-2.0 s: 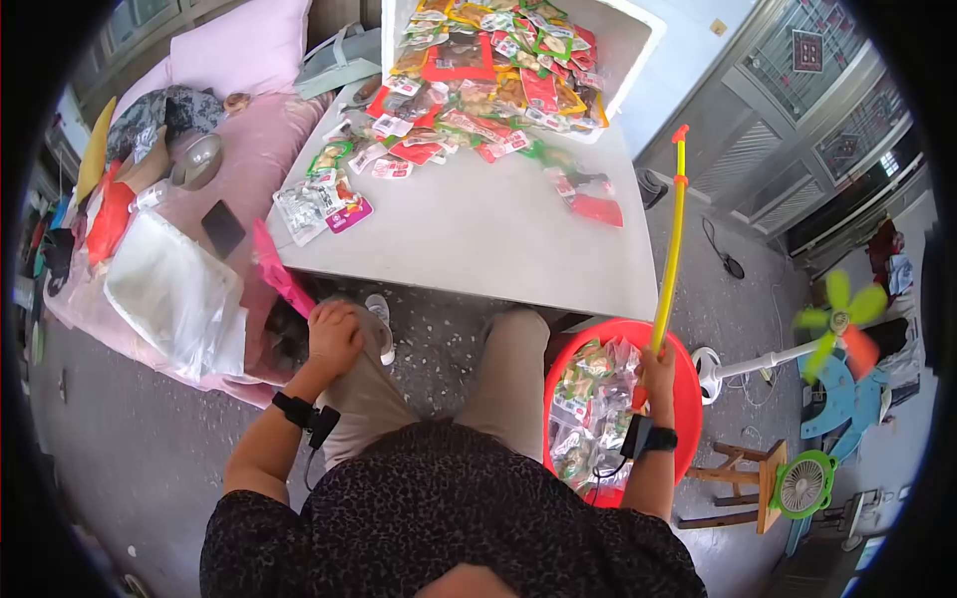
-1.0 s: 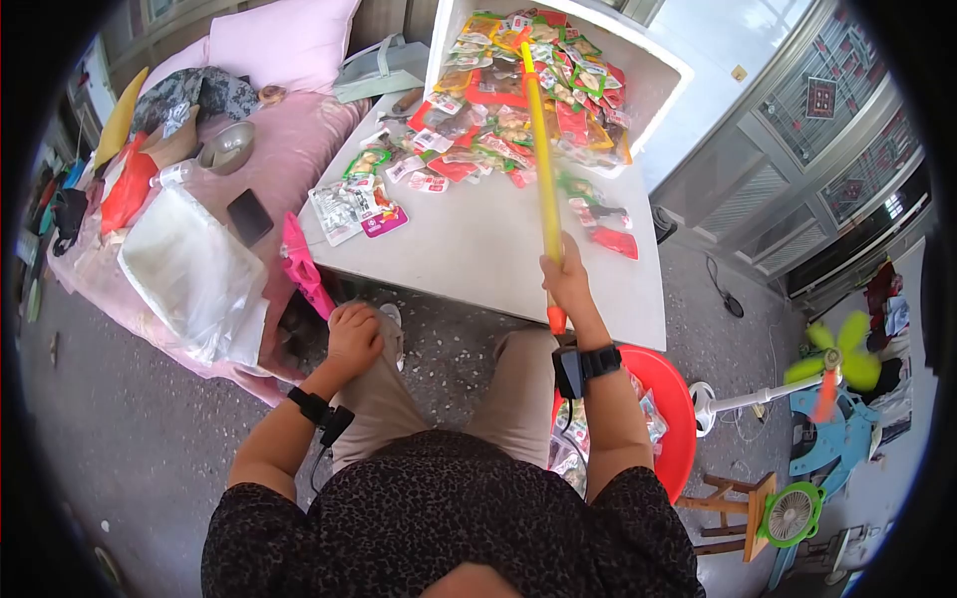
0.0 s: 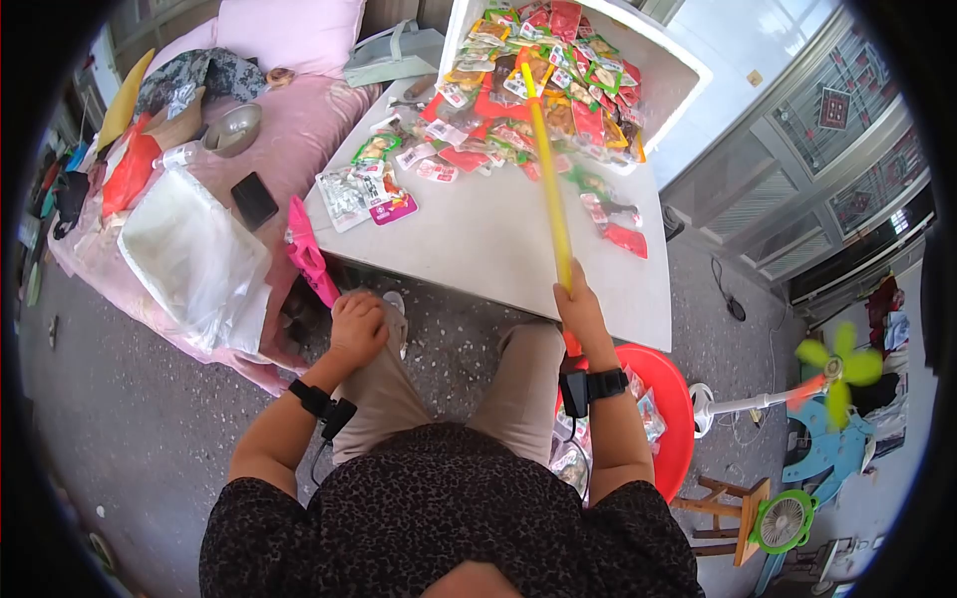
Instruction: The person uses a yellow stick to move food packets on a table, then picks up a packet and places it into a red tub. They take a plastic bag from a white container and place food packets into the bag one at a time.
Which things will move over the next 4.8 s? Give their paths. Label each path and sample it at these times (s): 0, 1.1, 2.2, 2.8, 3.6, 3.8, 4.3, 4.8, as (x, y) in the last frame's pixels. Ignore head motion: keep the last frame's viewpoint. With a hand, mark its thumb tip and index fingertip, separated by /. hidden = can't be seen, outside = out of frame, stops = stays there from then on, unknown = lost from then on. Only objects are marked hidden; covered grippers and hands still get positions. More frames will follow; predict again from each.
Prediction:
yellow stick with orange ends: (550, 194) (535, 165) (430, 217) (467, 193) (509, 271) (513, 252) (508, 174) (546, 250)
large red packet of dark meat: (505, 90) (506, 95) (494, 101) (494, 101) (494, 101) (494, 101) (494, 101) (502, 174)
pile of colorful snack packets: (531, 93) (531, 105) (513, 115) (523, 115) (524, 126) stops
left hand: (382, 326)/(379, 316) (385, 325)/(383, 313) (380, 273)/(380, 262) (400, 311)/(402, 302) stops
right hand: (559, 287)/(577, 260) (557, 260)/(569, 232) (506, 302)/(507, 271) (510, 278)/(518, 247) (569, 407)/(578, 378) (563, 394)/(573, 363) (555, 267)/(564, 237) (591, 375)/(602, 343)

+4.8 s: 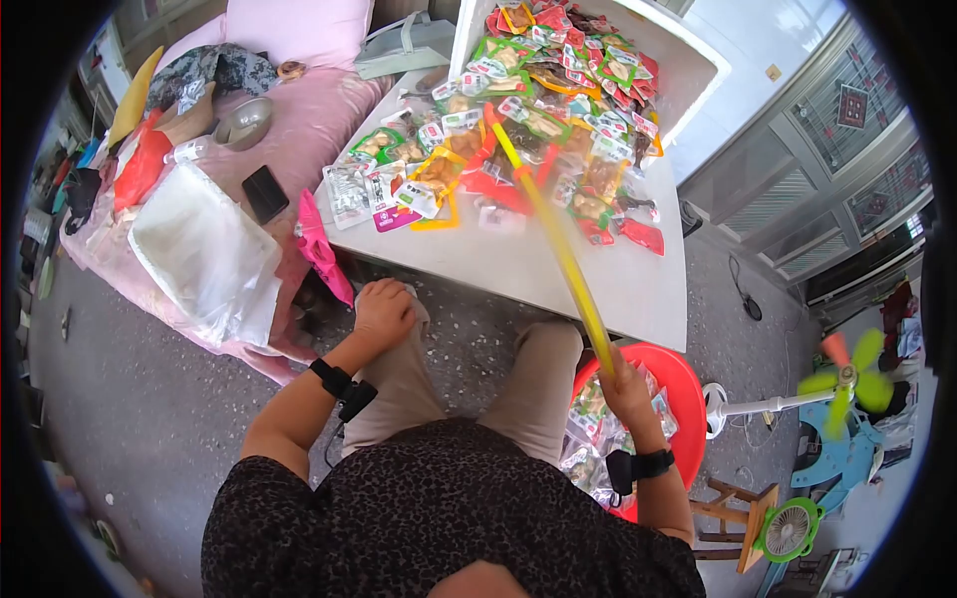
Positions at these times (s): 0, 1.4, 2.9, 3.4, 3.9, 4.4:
yellow stick with orange ends: (559, 247) (610, 149) (662, 152) (651, 205) (639, 257) (650, 237)
large red packet of dark meat: (508, 169) (508, 202) stops
pile of colorful snack packets: (531, 120) (530, 125) (534, 124) (544, 134) (555, 142) (549, 136)
right hand: (602, 376)/(614, 343) (612, 212)/(621, 193) (652, 193)/(659, 185) (639, 277)/(654, 260) (617, 349)/(635, 329) (629, 310)/(646, 292)

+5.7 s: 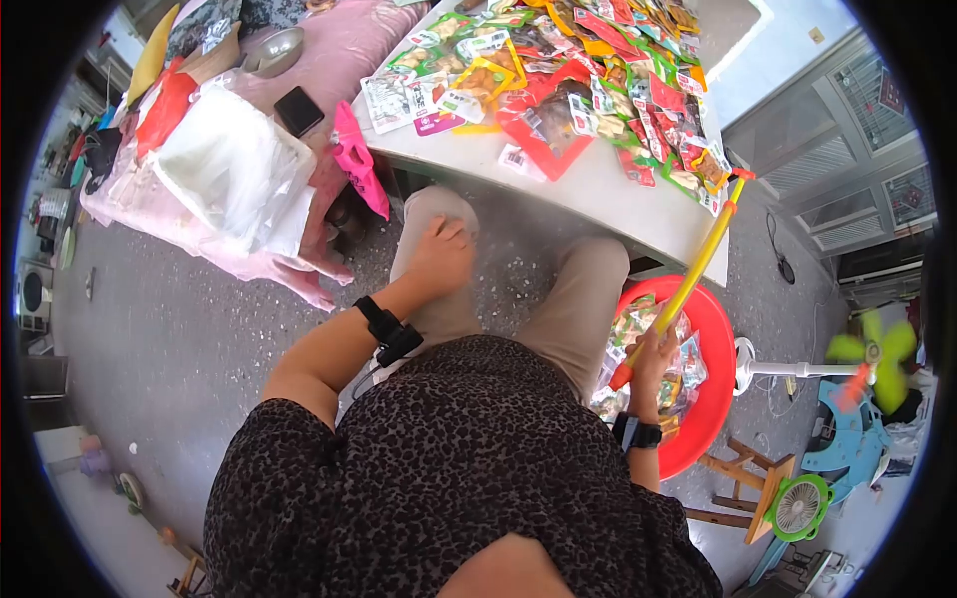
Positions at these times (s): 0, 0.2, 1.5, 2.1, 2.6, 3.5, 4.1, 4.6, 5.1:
yellow stick with orange ends: (694, 275) (735, 263) (482, 228) (505, 239) (468, 218) (509, 238) (552, 300) (562, 318) (552, 316)
small yellow snack packet: hidden hidden hidden hidden hidden hidden (516, 260) (513, 270) (507, 289)
left hand: (468, 262)/(467, 254) (469, 284)/(466, 278) (457, 306)/(456, 302) (461, 308)/(457, 303) (455, 307)/(452, 303) (457, 308)/(454, 304) (461, 307)/(458, 303) stops
right hand: (651, 330)/(667, 322) (652, 344)/(679, 333) (489, 252)/(487, 238) (528, 273)/(523, 260) (471, 231)/(469, 229) (524, 254)/(519, 272) (590, 331)/(575, 337) (585, 339)/(574, 346) (627, 396)/(613, 368)

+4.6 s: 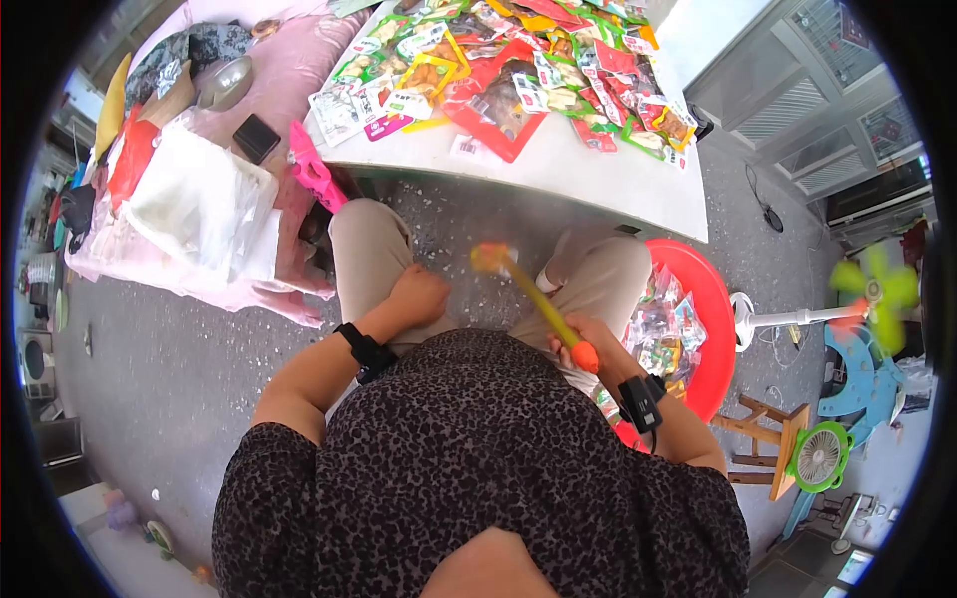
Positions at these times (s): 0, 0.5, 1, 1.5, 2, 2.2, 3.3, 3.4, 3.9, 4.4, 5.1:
yellow stick with orange ends: (538, 299) (519, 298) (465, 324) (442, 153) (319, 106) (287, 91) stops
small yellow snack packet: (492, 259) (489, 278) (489, 278) (489, 278) (489, 278) (489, 278) (489, 278) (489, 278) (489, 278) hidden hidden
left hand: (440, 300)/(437, 299) (443, 301)/(439, 299) (445, 304)/(443, 298) (511, 292)/(523, 277) (348, 137)/(362, 140) (296, 110)/(305, 115) (423, 226)/(427, 213) (404, 225)/(410, 211) (400, 218)/(404, 203) (399, 214)/(404, 199) (409, 212)/(414, 198)
right hand: (565, 317)/(555, 325) (609, 370)/(592, 342) (624, 416)/(607, 371) (534, 307)/(532, 257) (514, 271)/(504, 241) (508, 269)/(501, 252) (656, 210)/(650, 218) (635, 264)/(630, 268) (541, 304)/(541, 302) (526, 292)/(528, 293) (505, 277)/(507, 278)

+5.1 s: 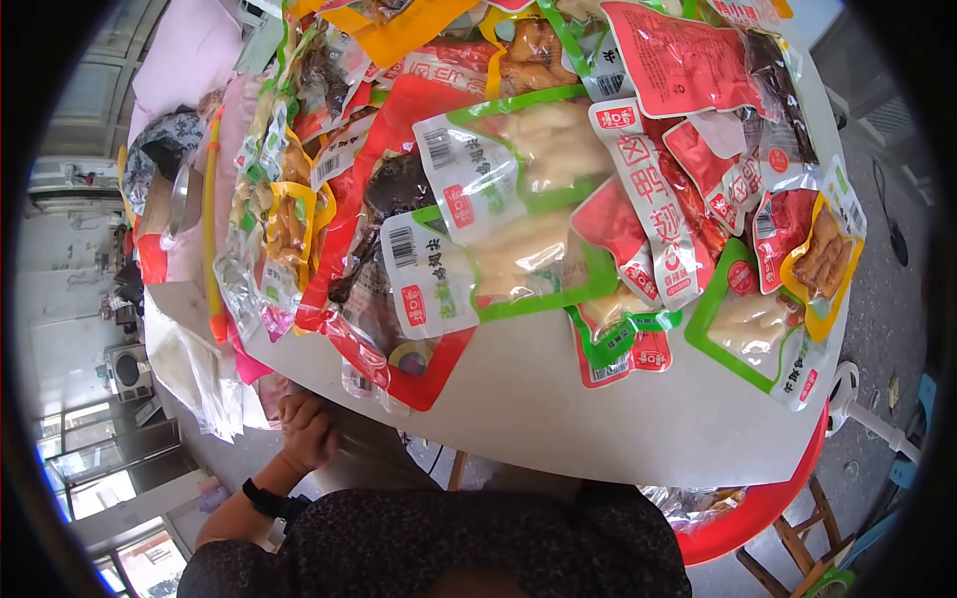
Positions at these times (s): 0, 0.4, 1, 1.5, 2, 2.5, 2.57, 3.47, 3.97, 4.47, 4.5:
small yellow snack packet: hidden hidden (610, 543) (540, 445) (583, 255) stops
large red packet of dark meat: (392, 247) (392, 247) (392, 247) (392, 247) (353, 284) (354, 227) (326, 247) hidden outside (725, 541) (724, 537)
left hand: (335, 430)/(333, 418) (343, 435)/(340, 421) (358, 463)/(352, 451) (345, 466)/(340, 457) (351, 469)/(345, 459) (350, 470)/(344, 460) (349, 470)/(343, 460) (348, 468)/(344, 458) (356, 466)/(352, 456) (349, 466)/(345, 458) (349, 466)/(344, 457)
right hand: (543, 375)/(547, 372) (574, 416)/(578, 411) (650, 555)/(651, 551) (620, 497)/(621, 474) (338, 431)/(326, 413) (341, 345)/(332, 314) (311, 357)/(307, 330) unknown

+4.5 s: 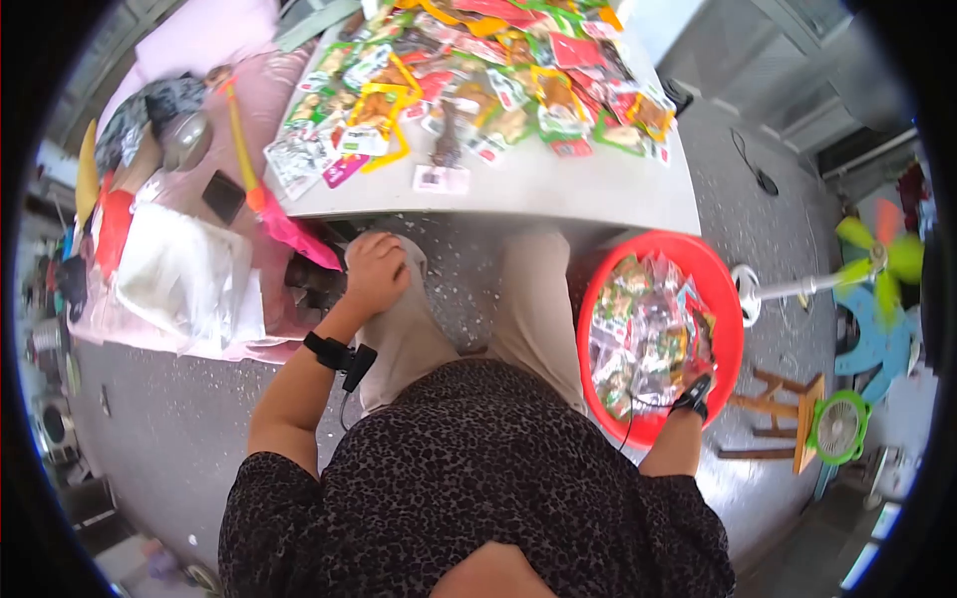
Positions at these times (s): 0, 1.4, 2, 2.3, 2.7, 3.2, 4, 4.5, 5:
large red packet of dark meat: (694, 332) (646, 304) (646, 304) (646, 304) (646, 304) (646, 304) (646, 304) hidden hidden
large red packet with silver back: hidden hidden hidden (424, 58) (430, 50) (451, 67) (458, 104) (659, 234) (704, 343)
left hand: (403, 269)/(401, 259) (433, 188)/(433, 166) (430, 185)/(427, 164) (429, 184)/(426, 165) (429, 183)/(425, 169) (431, 186)/(427, 171) stops
right hand: (698, 365)/(698, 354) (517, 182)/(514, 175) (438, 57)/(452, 62) (440, 45)/(441, 49) (457, 40)/(454, 42) (510, 60)/(512, 49) (492, 123)/(494, 107) (732, 261)/(723, 234) (727, 346)/(731, 341)

